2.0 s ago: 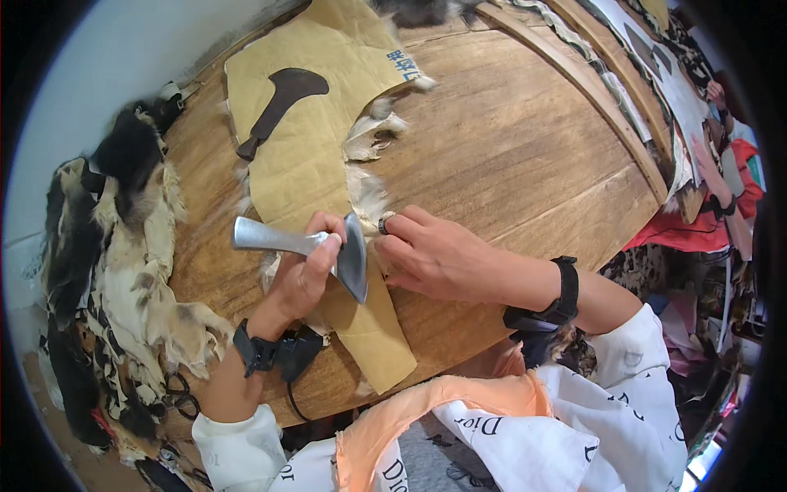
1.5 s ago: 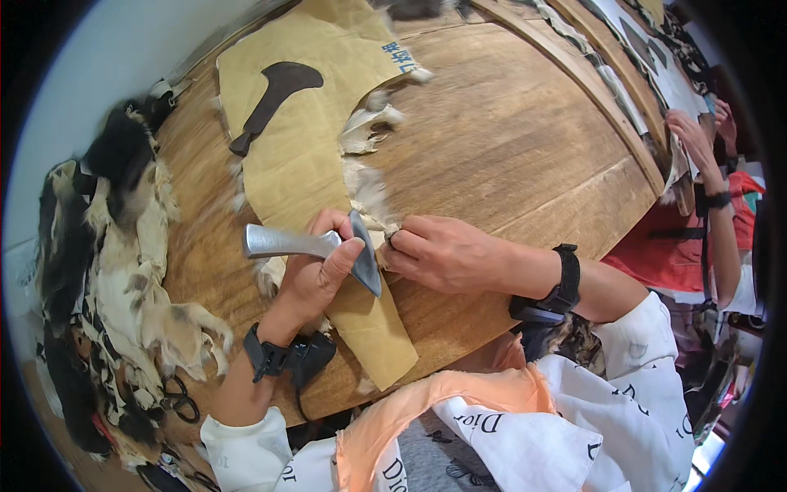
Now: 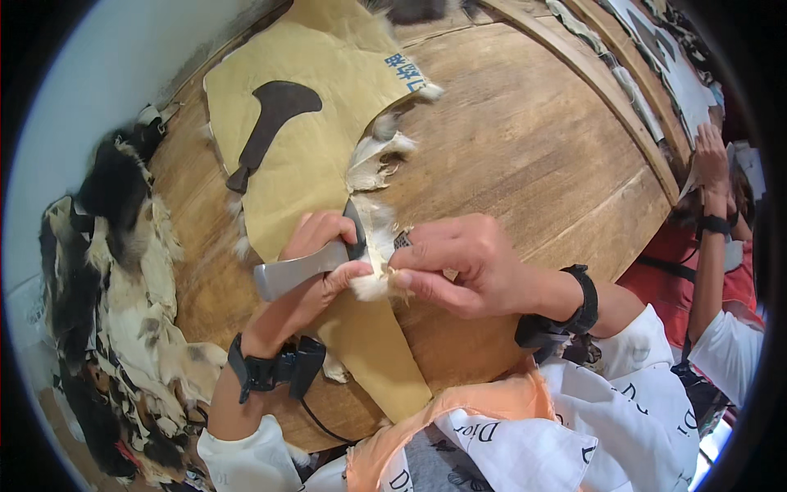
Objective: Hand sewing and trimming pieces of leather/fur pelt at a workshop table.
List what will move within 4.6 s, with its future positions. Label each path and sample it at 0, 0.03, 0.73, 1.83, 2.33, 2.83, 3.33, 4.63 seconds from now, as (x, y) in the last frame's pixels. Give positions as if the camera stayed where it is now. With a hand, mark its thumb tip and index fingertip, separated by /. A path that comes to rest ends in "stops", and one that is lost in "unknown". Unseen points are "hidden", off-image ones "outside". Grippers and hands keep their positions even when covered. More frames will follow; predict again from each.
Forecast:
silver fan-bladed knife: (325, 258) (326, 255) (309, 218) (312, 194) (290, 195) (250, 224) (341, 272) (338, 286)
long tan fur scrap: (378, 252) (379, 252) (435, 255) (455, 264) stops
small cream fur scrap: (378, 160) (378, 160) (378, 160) (374, 180) (446, 152) stops
narrow cream fur strip: (332, 367) (332, 367) (332, 367) (332, 367) (332, 367) (332, 367) (332, 367) (326, 345)
left hand: (377, 264)/(347, 235) (377, 267)/(347, 235) (357, 218)/(335, 209) (355, 194)/(343, 200) (320, 176)/(323, 187) (321, 294)/(308, 270) (290, 298)/(287, 291) (293, 294)/(290, 291)
right hand: (406, 274)/(398, 272) (406, 276)/(397, 274) (448, 204)/(455, 201) (372, 172)/(370, 169) (474, 134)/(458, 99) (289, 264)/(274, 243) (315, 282)/(304, 277) (322, 295)/(320, 292)

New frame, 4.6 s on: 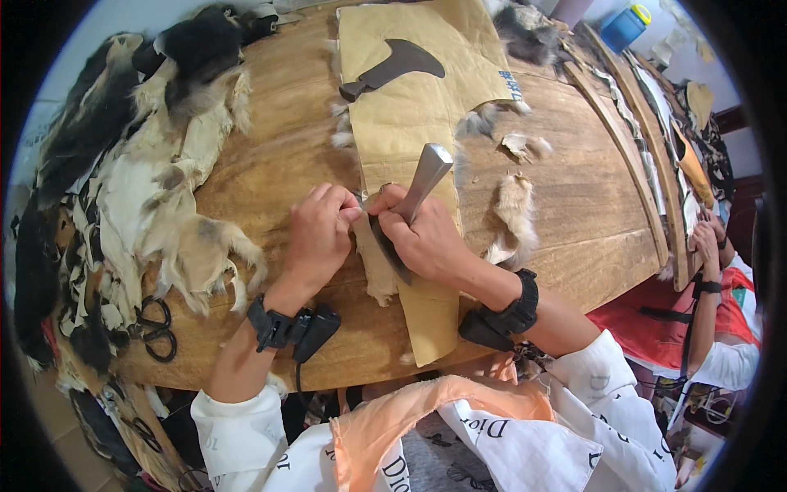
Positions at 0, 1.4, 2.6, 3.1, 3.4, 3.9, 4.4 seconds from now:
silver fan-bladed knife: (406, 212) (563, 181) (455, 204) (423, 180) (445, 156) (362, 188) (358, 207)
yellow paper pattern: (412, 117) (425, 82) stops
narrow cream fur strip: (374, 261) hidden (254, 202) stops
left hand: (348, 209)/(346, 206) (285, 146)/(318, 66) (427, 248)/(430, 239) (406, 246)/(408, 240) (390, 224)/(385, 197) (403, 232)/(404, 209) (382, 214)/(383, 221)
right hand: (390, 212)/(381, 214) (575, 154)/(544, 133) (447, 232)/(435, 226) (417, 212)/(417, 208) (425, 172)/(419, 173) (376, 229)/(397, 181) (392, 275)/(406, 257)

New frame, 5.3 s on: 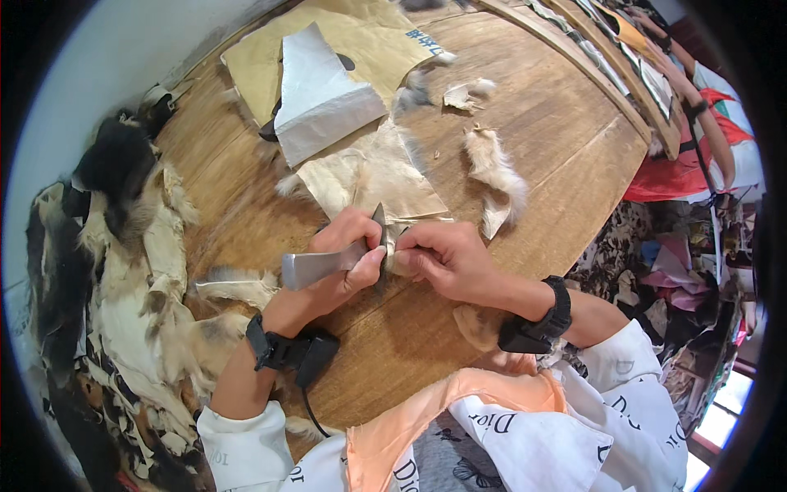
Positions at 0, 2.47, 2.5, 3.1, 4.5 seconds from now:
silver fan-bladed knife: (342, 261) hidden hidden (377, 193) (514, 44)
dark fan-bladed knife: (346, 61) hidden hidden hidden (344, 82)
large cream pelt panel: (371, 178) (371, 178) (371, 178) (371, 178) (366, 230)
left hand: (383, 258)/(373, 245) (646, 249)/(646, 252) (645, 249)/(646, 252) (464, 157)/(454, 145) (255, 107)/(229, 104)
right hand: (408, 258)/(401, 250) (600, 221)/(601, 220) (598, 218)/(599, 216) (479, 159)/(462, 91) (387, 45)/(396, 31)

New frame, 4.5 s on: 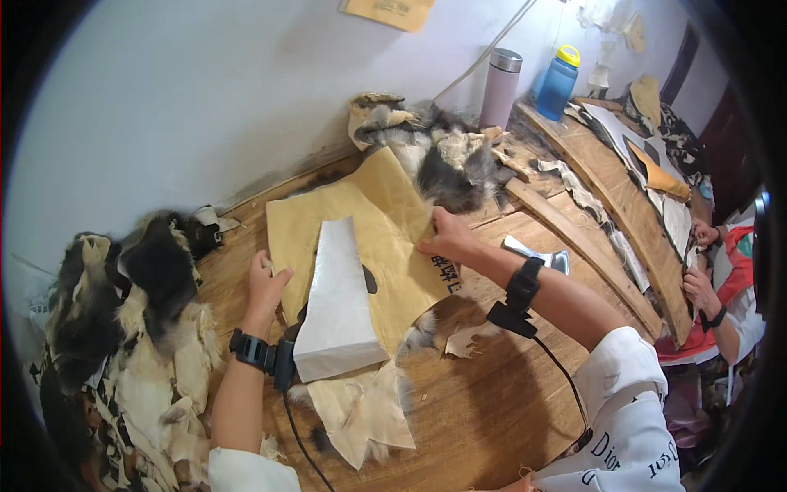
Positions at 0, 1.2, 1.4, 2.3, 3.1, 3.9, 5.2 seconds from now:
yellow paper pattern: (363, 264) (329, 233) stops
dark fan-bladed knife: (369, 280) (345, 236) stops
large cream pelt panel: (363, 406) (349, 365) stops
small cream fur scrap: (471, 339) (459, 329) (457, 396) hidden hidden hidden hidden
narrow cream fur strip: hidden (250, 433) (302, 458) hidden hidden hidden hidden
ragged tan pelt piece: (182, 445) (182, 445) (182, 445) (200, 472) (194, 458) (286, 476) (331, 462)
cream pelt piece with grey-brown fur: hidden hidden hidden hidden (297, 478) (241, 391) (252, 391)
left hand: (290, 269)/(269, 251) (282, 463)/(270, 447) (325, 484)/(318, 471) (217, 478)/(209, 474) (211, 464)/(200, 452) outside/(277, 482) (267, 466)/(263, 442)
right hand: (419, 240)/(432, 218) (468, 342)/(452, 329) (467, 395)/(451, 386) (280, 491)/(269, 487) (345, 474)/(324, 469) (274, 413)/(265, 404) (409, 443)/(411, 432)

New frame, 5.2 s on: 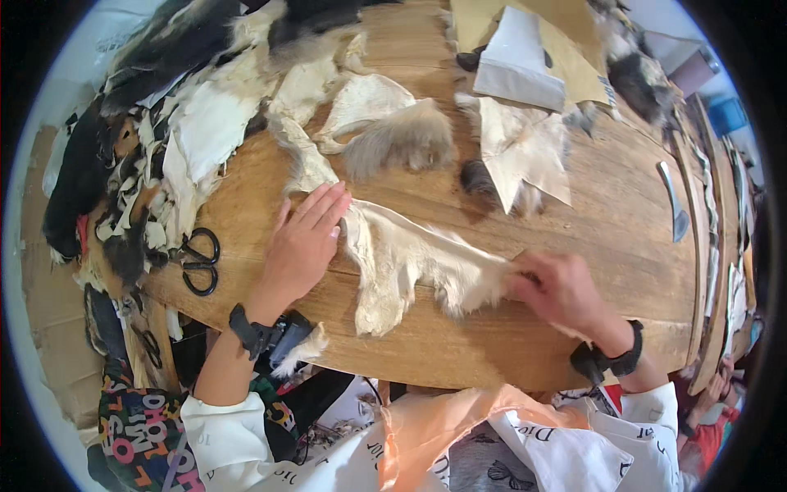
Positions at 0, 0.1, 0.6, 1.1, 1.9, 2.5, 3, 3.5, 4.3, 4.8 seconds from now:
silver fan-bladed knife: (674, 204) (674, 204) (671, 193) (673, 195) (459, 247) (437, 240) (449, 254) (471, 254) (416, 195) (628, 163)
ragged tan pelt piece: (412, 258) (422, 255) (422, 255) (422, 255) (391, 246) (391, 231) (392, 222) (404, 216) (485, 242) (485, 242)
left hand: (331, 232)/(349, 198) (335, 232)/(350, 195) (373, 280)/(379, 244) (375, 276)/(379, 243) (380, 325)/(383, 297) (384, 296)/(382, 288) (397, 292)/(407, 278) (389, 250)/(398, 253) (243, 254)/(251, 238) (269, 366)/(273, 365)
right hand: (518, 277)/(525, 267) (600, 241)/(601, 220) (669, 209)/(675, 197) (670, 196)/(675, 182) (443, 238)/(424, 230) (411, 261)/(407, 246) (416, 260)/(411, 245) (431, 263)/(428, 247) (391, 204)/(390, 186) (633, 195)/(630, 179)

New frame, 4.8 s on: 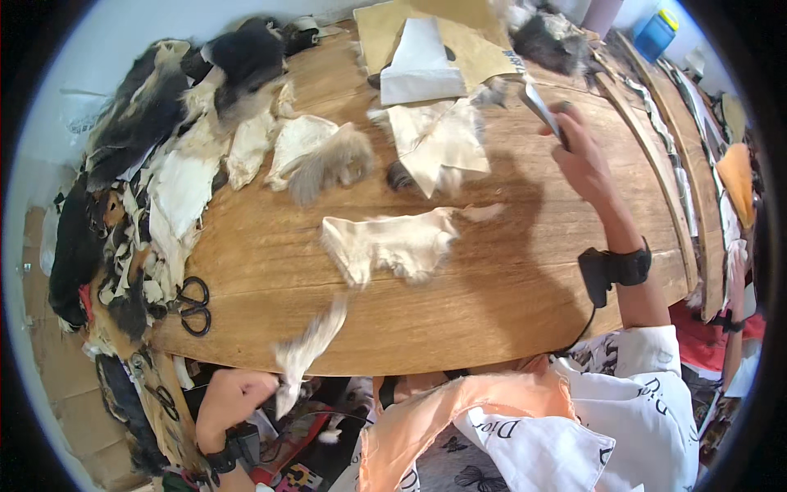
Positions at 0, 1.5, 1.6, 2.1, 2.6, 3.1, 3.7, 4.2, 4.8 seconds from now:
silver fan-bladed knife: (550, 121) (671, 212) (648, 182) (655, 190) (631, 189) (630, 158) stops
long wooden slat: (662, 178) (622, 191) (624, 195) (607, 192) (606, 194) (616, 165) stops
black fur piece with cream backing: hidden (652, 116) (652, 116) (652, 116) (652, 116) (652, 116) (641, 105) (623, 104) (552, 167)
left hand: (266, 386)/(271, 386) (541, 197)/(547, 165) (546, 200)/(553, 167) (550, 199)/(556, 168) (548, 175)/(550, 151) (532, 175)/(534, 145) (460, 191)/(454, 164) (493, 180)/(486, 151) (502, 143)/(505, 147)
right hand: (557, 145)/(548, 132) (651, 212)/(647, 209) (624, 185)/(623, 179) (636, 196)/(635, 201) (596, 203)/(596, 179) (588, 158)/(586, 138) (643, 117)/(644, 121) (647, 92)/(640, 87) (577, 151)/(566, 147)

